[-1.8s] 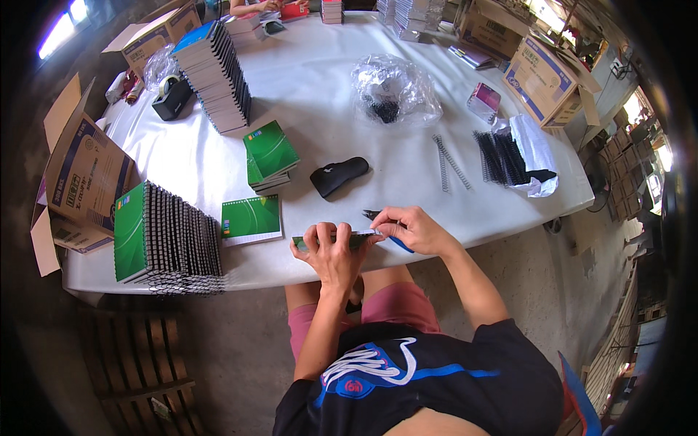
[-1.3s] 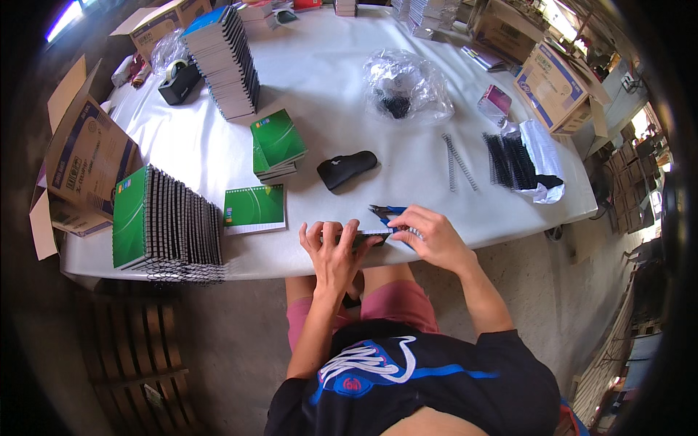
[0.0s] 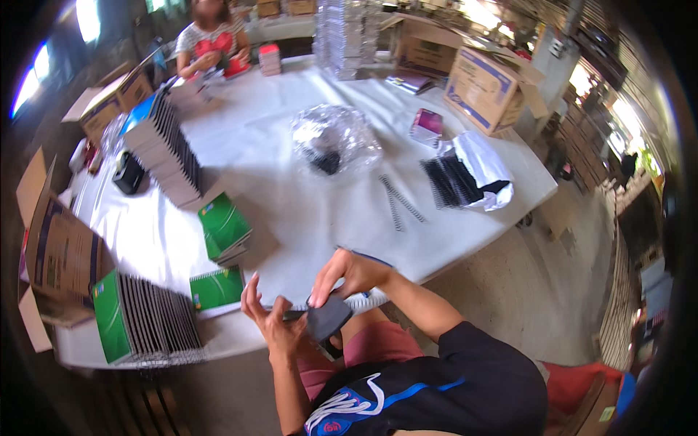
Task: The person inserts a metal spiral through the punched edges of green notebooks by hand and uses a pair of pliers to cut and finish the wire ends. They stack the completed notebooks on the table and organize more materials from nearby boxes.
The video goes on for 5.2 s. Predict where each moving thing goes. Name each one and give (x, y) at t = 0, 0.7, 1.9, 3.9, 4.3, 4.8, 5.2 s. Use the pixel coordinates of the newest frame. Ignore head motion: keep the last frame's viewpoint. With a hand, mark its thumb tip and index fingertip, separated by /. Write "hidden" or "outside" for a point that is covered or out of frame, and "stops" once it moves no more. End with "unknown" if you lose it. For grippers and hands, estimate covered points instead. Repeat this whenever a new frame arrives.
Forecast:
blue-handled pliers: (369, 259) (369, 259) (357, 268) (380, 264) stops
black rubber pad: (328, 317) (288, 291) (361, 216) stops
green notebook: (297, 317) (305, 305) (280, 269) (109, 315) (119, 305) (111, 313) (111, 313)
green notebook: (224, 223) (224, 223) (224, 223) (224, 223) (224, 223) (224, 223) (226, 210)
metal spiral coil: (358, 302) (335, 297) (285, 259) (90, 326) (99, 311) (96, 323) (96, 323)
left hand: (320, 307)/(287, 306) (318, 312)/(259, 291) (278, 284)/(263, 275) (91, 349)/(88, 324) (100, 338)/(100, 305) unknown
right hand: (332, 295)/(316, 294) (307, 292)/(289, 288) (353, 286)/(358, 252) (110, 279)/(107, 266) (112, 249)/(115, 258) (231, 201)/(257, 176) (234, 209)/(245, 197)

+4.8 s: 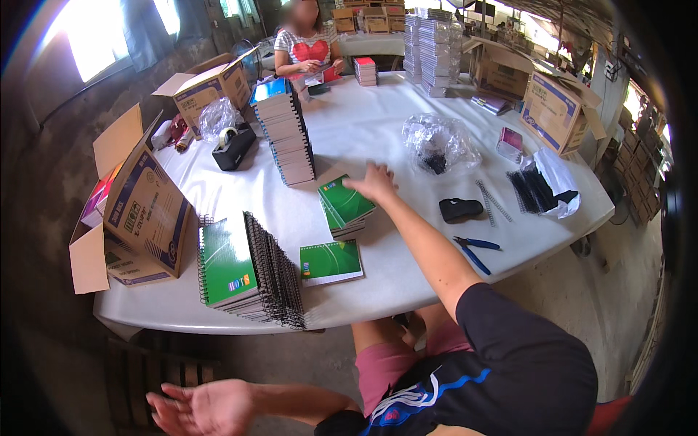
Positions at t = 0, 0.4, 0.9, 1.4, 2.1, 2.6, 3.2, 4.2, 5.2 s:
black rubber pad: (460, 208) (460, 208) (460, 208) (460, 208) (460, 208) (460, 208) (459, 206) (463, 248) (432, 248)
green notebook: (345, 202) (352, 186) (412, 268) (401, 269) (402, 275) (408, 272) (421, 271) (419, 270) (426, 270)
metal spiral coil: (486, 205) (486, 205) (489, 193) (492, 183) (454, 250) (454, 260) (472, 265) (460, 271) (437, 266)
left hand: outside/(149, 412) (375, 395)/(339, 367) (433, 268)/(403, 262) (423, 263)/(404, 265) (433, 265)/(412, 267) (438, 265)/(416, 262) (442, 271)/(414, 268) (442, 273)/(409, 264) (439, 275)/(388, 253)
right hand: (347, 185)/(371, 167) (356, 189)/(367, 180) (462, 221)/(461, 195) (497, 193)/(491, 175) (449, 254)/(442, 249) (449, 262)/(440, 257) (473, 213)/(463, 204) (453, 256)/(443, 251) (434, 256)/(424, 246)

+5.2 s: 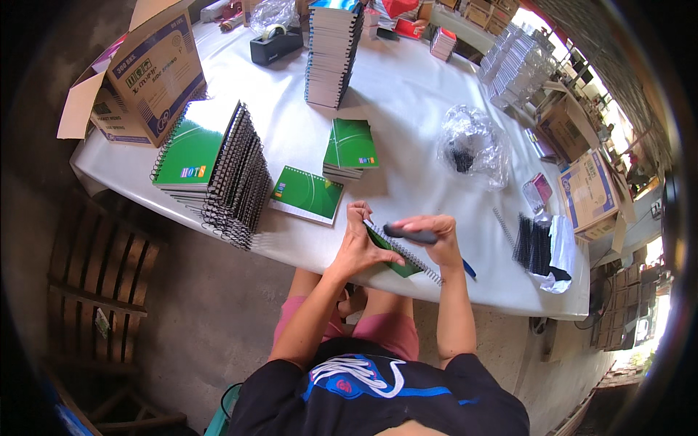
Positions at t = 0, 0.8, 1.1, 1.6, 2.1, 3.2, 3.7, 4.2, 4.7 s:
blue-handled pliers: (468, 268) (448, 264) (407, 248) (409, 254) (395, 267) hidden (459, 262) stops
black rubber pad: (410, 233) (461, 216) stops
green notebook: (393, 252) (399, 211) (393, 205) (388, 206) (388, 193) (180, 128) (192, 141) stops
green notebook: (352, 145) (352, 145) (352, 145) (352, 145) (352, 145) (352, 145) (352, 145) (359, 141) (381, 215)
metal spiral coil: (406, 254) (408, 208) (403, 203) (402, 206) (403, 191) hidden (214, 144) (224, 138) (224, 138)
left hand: (403, 263)/(364, 214) (386, 221)/(381, 204) (379, 223)/(378, 207) (384, 229)/(381, 214) (378, 223)/(374, 212) (165, 181)/(159, 160) (162, 178)/(167, 150) (259, 315)/(232, 276) (355, 210)/(362, 203)
right hand: (408, 242)/(404, 227) (435, 265)/(445, 240) (396, 262)/(397, 237) (399, 268)/(400, 240) (406, 275)/(394, 248) (166, 113)/(142, 106) (232, 94)/(229, 80) (364, 159)/(382, 148) (439, 218)/(457, 193)

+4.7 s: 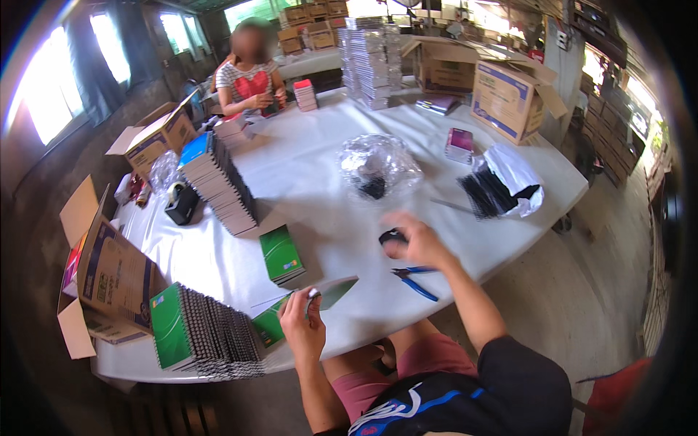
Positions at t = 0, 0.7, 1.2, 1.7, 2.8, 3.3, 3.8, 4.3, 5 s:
black rubber pad: (393, 238) (393, 238) (393, 238) (393, 238) (393, 238) (401, 235) (376, 287) (380, 287) (341, 295)
green notebook: (329, 294) (339, 303) (337, 304) (339, 304) (345, 303) (351, 304) (353, 308) (358, 307) (364, 310)
metal spiral coil: (453, 206) (433, 204) (387, 276) (388, 285) (396, 282) (414, 291) (409, 300) (388, 298) (377, 302)
left hand: (314, 300)/(315, 293) (370, 295)/(345, 294) (370, 292)/(348, 293) (373, 293)/(352, 297) (376, 296)/(352, 293) (384, 301)/(355, 299) (383, 307)/(353, 306) (373, 304)/(337, 299) (374, 308)/(324, 297)
right hand: (388, 252)/(387, 222) (440, 223)/(420, 201) (377, 282)/(368, 275) (380, 288)/(372, 287) (385, 286)/(375, 274) (422, 234)/(405, 226) (390, 285)/(382, 285) (380, 293)/(370, 286) (359, 296)/(342, 294)

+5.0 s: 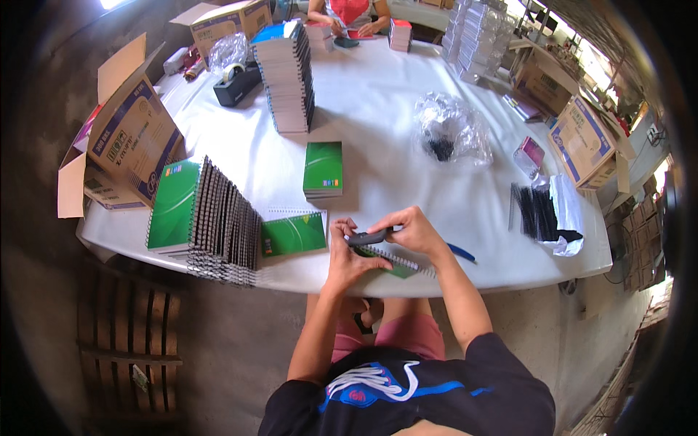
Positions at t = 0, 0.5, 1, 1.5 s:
blue-handled pliers: (458, 252) (458, 252) (425, 262) (390, 268)
black rubber pad: (370, 237) (446, 204) stops
green notebook: (385, 262) (387, 249) (380, 225) (375, 216)
metal spiral coil: (397, 259) (389, 236) (391, 218) (386, 208)
left hand: (393, 264)/(348, 230) (369, 240)/(363, 230) (366, 235)/(358, 223) (359, 240)/(354, 225)
right hand: (384, 245)/(370, 236) (458, 219)/(464, 196) (413, 273)/(419, 243) (382, 282)/(380, 249)

